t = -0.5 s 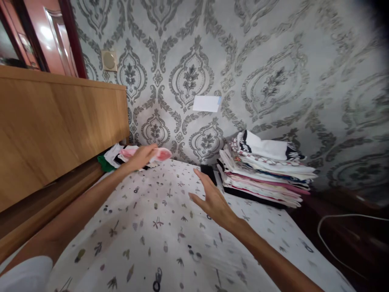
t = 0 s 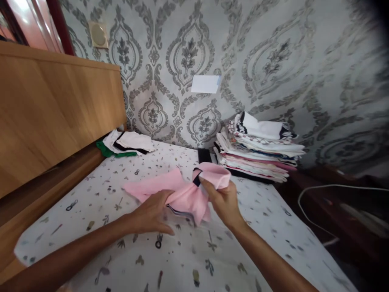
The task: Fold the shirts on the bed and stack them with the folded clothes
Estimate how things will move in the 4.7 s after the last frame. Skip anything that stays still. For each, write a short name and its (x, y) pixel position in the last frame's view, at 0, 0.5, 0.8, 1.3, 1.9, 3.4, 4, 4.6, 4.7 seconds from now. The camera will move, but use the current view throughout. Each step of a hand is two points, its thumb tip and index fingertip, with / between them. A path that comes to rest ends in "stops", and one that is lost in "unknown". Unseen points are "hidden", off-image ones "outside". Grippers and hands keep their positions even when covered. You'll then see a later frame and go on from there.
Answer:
pink polo shirt: (179, 192) (207, 214) (172, 272) (171, 263) (174, 262) (174, 226) (180, 226) (176, 225) (177, 224)
left hand: (175, 230)/(177, 194) (143, 176)/(145, 174) (149, 177)/(145, 178) (138, 213)/(135, 215) (142, 186)/(136, 183) (139, 160)/(138, 160) (139, 221)/(125, 225) unknown
right hand: (201, 179)/(203, 188) (332, 192)/(337, 207) (247, 207)/(252, 196) (220, 228)/(219, 207) (228, 227)/(240, 245) (237, 199)/(238, 201) (251, 271)/(257, 273) outside (244, 291)/outside

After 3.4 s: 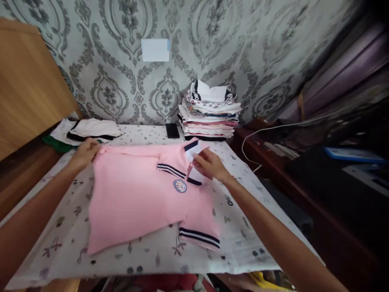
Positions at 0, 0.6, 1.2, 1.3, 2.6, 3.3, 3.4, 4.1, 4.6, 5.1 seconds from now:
pink polo shirt: (149, 193) (155, 192) (150, 192) (151, 191) (155, 186) (156, 187) (157, 186) (157, 192) (155, 196) (155, 192)
left hand: (100, 145)/(99, 146) (113, 199)/(100, 208) unknown
right hand: (194, 155)/(195, 157) (207, 201)/(212, 202) (198, 217)/(201, 221) (199, 213)/(204, 219) (207, 196)/(213, 201) (211, 204)/(216, 207) (214, 203)/(217, 206) (215, 209)/(200, 198) (216, 220)/(197, 206) (203, 220)/(193, 224)

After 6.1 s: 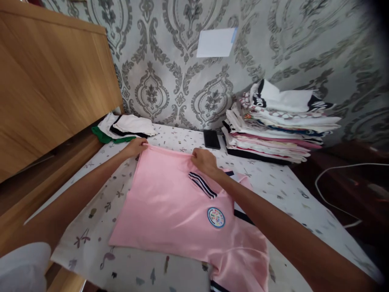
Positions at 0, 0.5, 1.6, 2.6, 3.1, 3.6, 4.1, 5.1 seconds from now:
left hand: (145, 147)/(147, 148) (142, 154)/(140, 156) (142, 161)/(147, 156) (125, 194)/(122, 194) (121, 216)/(119, 209) (129, 173)/(130, 173) (131, 166)/(134, 162) (138, 170)/(135, 171)
right hand: (196, 159)/(192, 159) (178, 156)/(175, 153) (153, 159)/(150, 155) (141, 187)/(133, 184) (137, 184)/(133, 188) (131, 184)/(127, 187) (131, 189)/(128, 192) (144, 210)/(139, 215)

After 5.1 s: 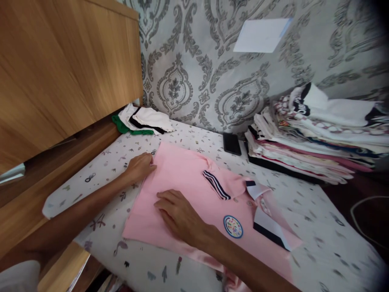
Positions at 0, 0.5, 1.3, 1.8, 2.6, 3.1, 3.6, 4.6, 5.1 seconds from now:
left hand: (154, 165)/(151, 165) (148, 163)/(148, 165) (155, 148)/(160, 146) (155, 163)/(156, 163) (137, 204)/(135, 218) (134, 203)/(128, 216) (134, 203)/(127, 217) (133, 221)/(125, 221) (195, 224)/(198, 225)
right hand: (160, 207)/(154, 210) (161, 187)/(156, 181) (147, 172)/(148, 161) (157, 171)/(150, 166) (156, 169)/(149, 168) (129, 245)/(133, 239) (133, 235)/(132, 241) (172, 252)/(168, 253) outside/(236, 282)

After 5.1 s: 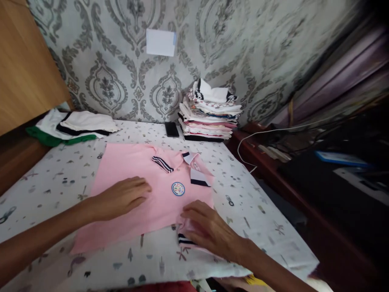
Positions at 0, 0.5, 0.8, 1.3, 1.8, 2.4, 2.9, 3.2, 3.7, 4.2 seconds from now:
pink polo shirt: (149, 191) (149, 191) (149, 191) (153, 188) (151, 189) (154, 184) stops
left hand: (145, 198)/(150, 198) (160, 183)/(166, 176) (148, 163)/(152, 159) (171, 135)/(171, 135) (175, 150)/(173, 147) (174, 133)/(172, 132) (173, 125)/(170, 125) (171, 125)/(169, 127) (171, 125)/(169, 127) (181, 125)/(178, 129)
right hand: (185, 233)/(180, 220) (189, 207)/(183, 205) (172, 172)/(166, 170) (174, 135)/(172, 132) (186, 146)/(184, 143) (188, 151)/(183, 145) (188, 144)/(192, 146) (189, 143)/(189, 142) (190, 148)/(192, 148) (176, 133)/(177, 128)

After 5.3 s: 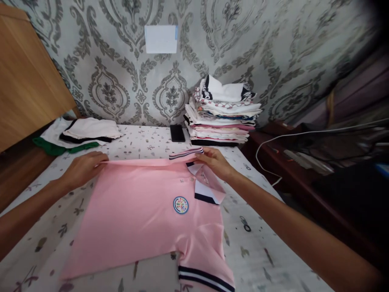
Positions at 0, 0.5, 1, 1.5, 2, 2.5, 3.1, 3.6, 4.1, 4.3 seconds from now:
pink polo shirt: (151, 209) (151, 211) (152, 210) (153, 209) (153, 210) (152, 209) (147, 208) (147, 208) (153, 200) (149, 194)
left hand: (106, 163)/(107, 164) (109, 166)/(113, 166) (112, 161)/(109, 167) (122, 172)/(122, 173) (117, 176)/(122, 178) (117, 170)/(118, 171) (112, 178)/(109, 164) (95, 259)/(113, 254) (100, 218)/(103, 226) (103, 207)/(106, 208)
right hand: (193, 154)/(191, 155) (193, 157)/(187, 158) (195, 156)/(194, 157) (177, 185)/(173, 180) (181, 182)/(177, 180) (174, 177)/(174, 176) (191, 190)/(184, 181) (240, 284)/(213, 273) (208, 200)/(207, 203) (198, 177)/(199, 179)

